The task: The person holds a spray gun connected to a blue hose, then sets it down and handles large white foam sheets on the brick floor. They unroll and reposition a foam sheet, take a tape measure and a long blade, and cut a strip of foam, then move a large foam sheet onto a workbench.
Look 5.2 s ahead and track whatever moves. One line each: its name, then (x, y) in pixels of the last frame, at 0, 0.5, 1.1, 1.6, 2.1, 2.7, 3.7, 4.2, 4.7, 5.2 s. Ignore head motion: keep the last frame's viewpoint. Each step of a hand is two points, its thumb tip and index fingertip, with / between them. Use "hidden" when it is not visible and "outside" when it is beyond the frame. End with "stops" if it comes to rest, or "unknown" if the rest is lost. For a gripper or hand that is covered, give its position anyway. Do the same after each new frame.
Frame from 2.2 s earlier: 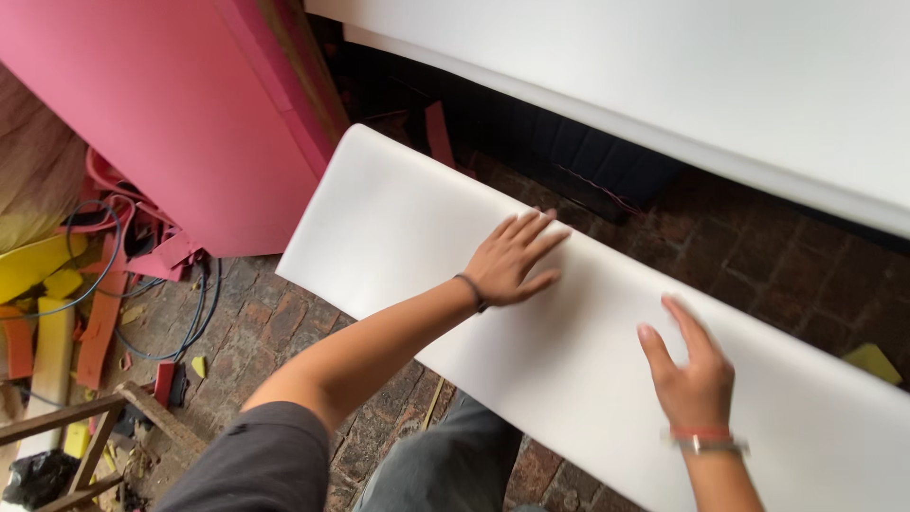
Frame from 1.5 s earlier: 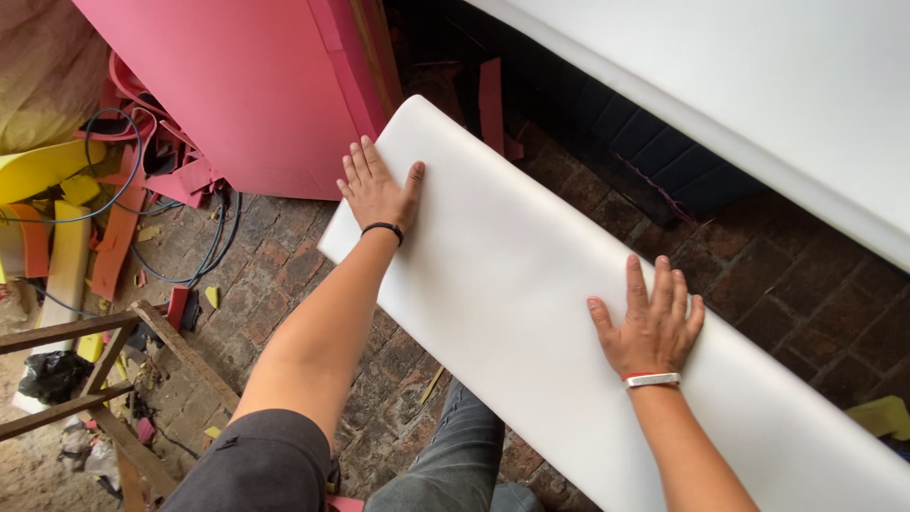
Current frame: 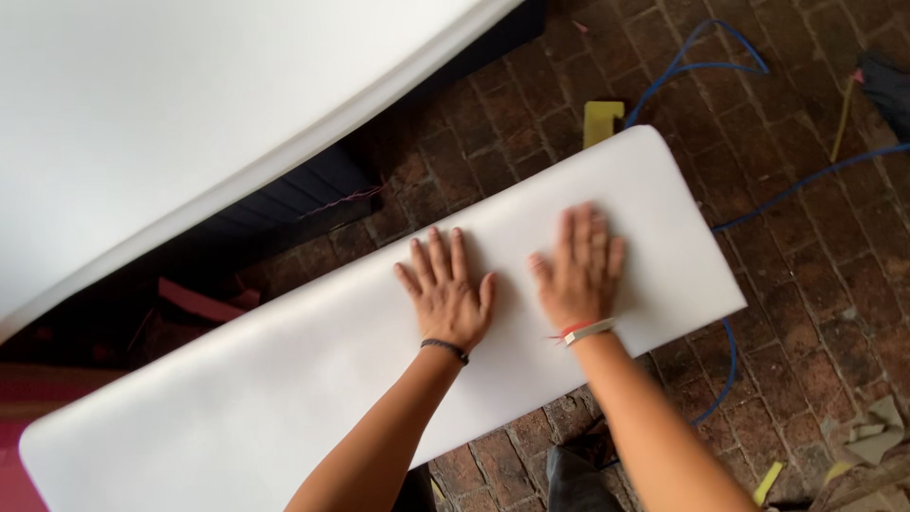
left hand: (492, 273)/(456, 231) (577, 258)/(557, 205) (504, 292)/(485, 242) (504, 300)/(482, 249) (376, 336)/(334, 302) (290, 318)/(244, 290) (215, 379)/(169, 348) (218, 386)/(167, 372) (199, 394)/(135, 400) (304, 373)/(267, 337)
right hand: (535, 248)/(575, 200) (599, 208)/(638, 204) (598, 202)/(639, 187) (497, 256)/(518, 202) (463, 250)/(501, 184) (428, 273)/(454, 204) (327, 343)/(356, 273) (335, 336)/(362, 266) (329, 335)/(356, 266) (355, 337)/(362, 276)

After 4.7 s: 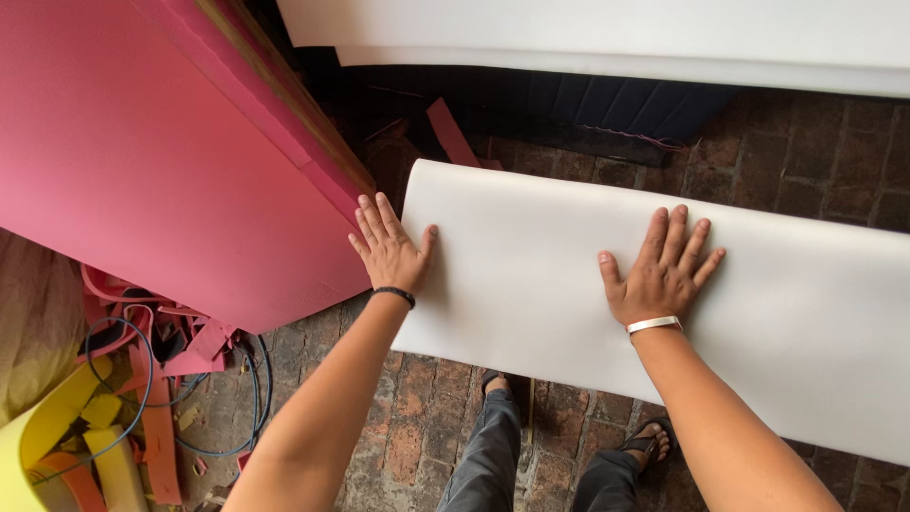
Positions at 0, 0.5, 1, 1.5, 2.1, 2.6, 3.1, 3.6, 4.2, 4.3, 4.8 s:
long metal blade: hidden hidden hidden hidden hidden hidden outside outside outside outside (656, 252)
left hand: (435, 222)/(380, 189) (524, 267)/(520, 215) (674, 321)/(666, 246) (649, 298)/(675, 196) (779, 500)/(789, 509) outside outside outside (695, 462)/(697, 450) (675, 411)/(675, 396) (564, 359)/(563, 351)
right hand: (605, 254)/(667, 211) (619, 272)/(672, 224) (741, 272)/(831, 249) (794, 444)/(777, 426) outside outside outside outside outside outside (720, 345)/(699, 310)

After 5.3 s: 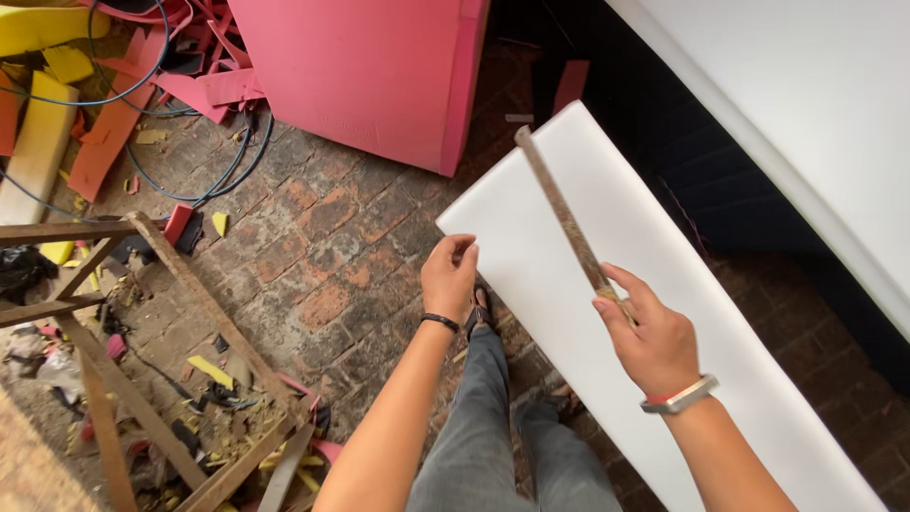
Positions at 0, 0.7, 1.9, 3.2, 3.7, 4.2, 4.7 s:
long metal blade: (570, 228) (576, 184) (526, 174) (539, 174) (536, 181) (542, 182) (537, 196)
left hand: (472, 247)/(470, 240) (535, 221)/(520, 218) (513, 194)/(503, 202) (513, 192)/(502, 198) (513, 192)/(503, 196) (514, 186)/(500, 193) (513, 238)/(465, 234)
right hand: (596, 303)/(608, 266) (631, 249)/(641, 228) (577, 185)/(572, 178) (604, 177)/(601, 177) (589, 206)/(584, 187) (599, 193)/(593, 188) (576, 196)/(566, 199)

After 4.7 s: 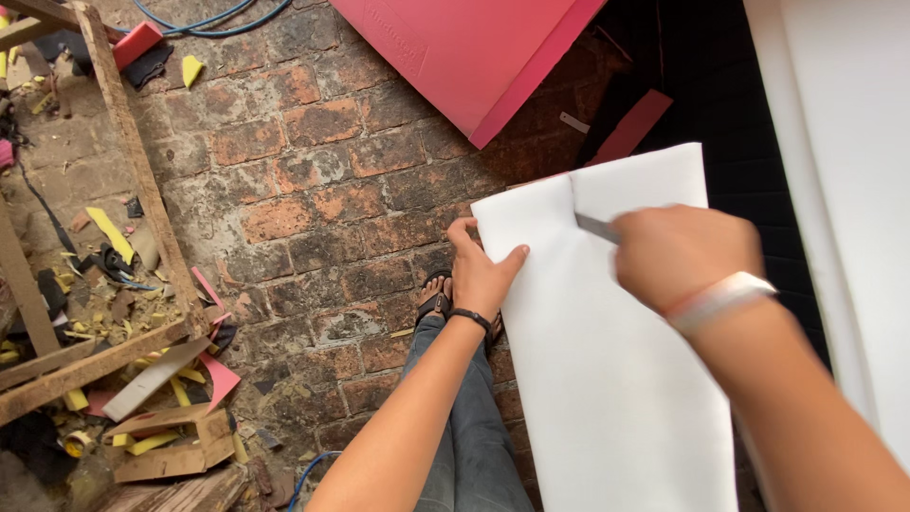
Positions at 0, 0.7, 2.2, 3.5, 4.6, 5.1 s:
long metal blade: (600, 228) (635, 280) hidden (618, 419) (656, 483) (639, 482)
long white foam strip: (547, 356) (550, 341) (554, 374) (575, 433) stops
left hand: (522, 248)/(472, 219) (508, 234)/(478, 210) (506, 293)/(495, 274) (561, 409)/(534, 365) (540, 391)/(494, 351) (547, 430)/(507, 387)
right hand: (633, 245)/(615, 241) (704, 310)/(690, 296) (623, 359)/(617, 357) (637, 430)/(624, 413) outside/(692, 491) (684, 509)/(675, 493)

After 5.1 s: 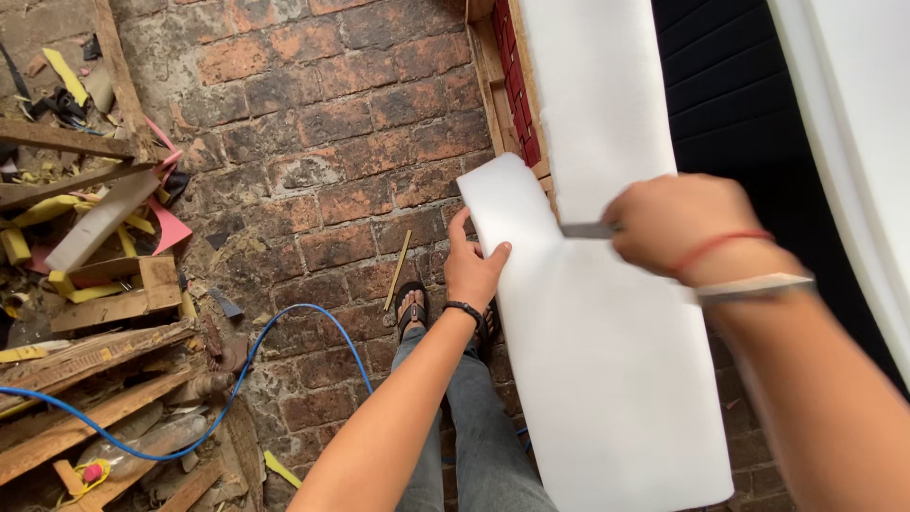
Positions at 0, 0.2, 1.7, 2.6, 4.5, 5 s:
long metal blade: (589, 230) (592, 256) (601, 358) hidden outside (649, 503)
long white foam strip: (529, 256) (532, 260) (507, 282) (493, 306) outside (841, 253)
left hand: (505, 247)/(463, 209) (501, 244)/(460, 206) (552, 388)/(522, 365) (528, 377)/(506, 365) unknown
right hand: (634, 239)/(627, 241) (632, 256)/(613, 251) (623, 359)/(623, 351) (616, 413)/(616, 409) outside outside

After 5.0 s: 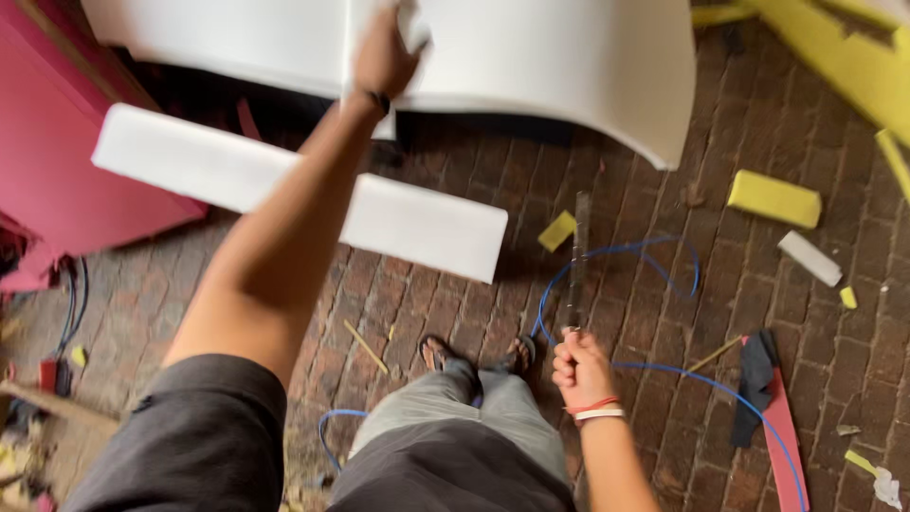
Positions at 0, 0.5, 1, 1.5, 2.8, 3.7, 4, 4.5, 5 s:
long metal blade: (579, 267) (484, 289) (460, 318) (466, 309) (470, 315) (475, 298) (468, 316) (528, 264) (481, 277)
long white foam strip: (323, 128) (355, 111) stops
thin white foam sliver: hidden hidden hidden hidden hidden (499, 231) (499, 240) (518, 246) (519, 266)
right hand: (574, 330)/(568, 334) (480, 315)/(468, 332) (467, 315)/(458, 334) (469, 310)/(462, 328) (476, 312)/(468, 329) (476, 315)/(465, 332) (473, 330)/(463, 348) (506, 311)/(490, 326) (480, 308)/(469, 326)

